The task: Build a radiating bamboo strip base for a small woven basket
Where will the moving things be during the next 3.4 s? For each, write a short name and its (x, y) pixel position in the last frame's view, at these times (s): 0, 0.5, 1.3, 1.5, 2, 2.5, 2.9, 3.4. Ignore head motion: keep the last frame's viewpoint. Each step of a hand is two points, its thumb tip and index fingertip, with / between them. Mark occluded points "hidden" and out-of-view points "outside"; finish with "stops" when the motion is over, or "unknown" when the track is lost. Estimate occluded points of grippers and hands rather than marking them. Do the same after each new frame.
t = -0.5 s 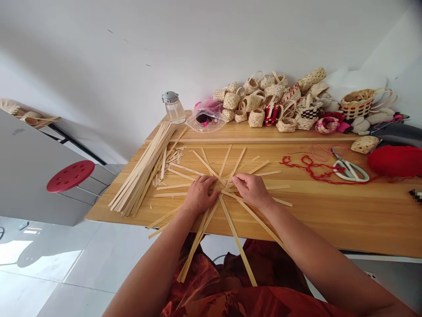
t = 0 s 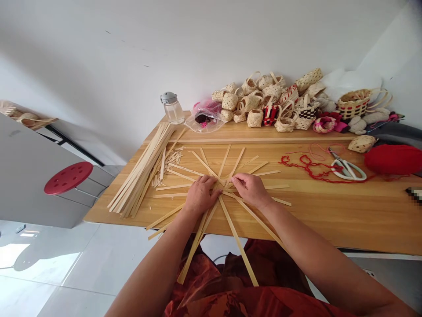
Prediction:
right hand: (232, 178)/(234, 186) (232, 179)/(233, 186) (233, 178)/(234, 185) (236, 173)/(234, 179) (266, 178)/(262, 181) (274, 195)/(271, 197) stops

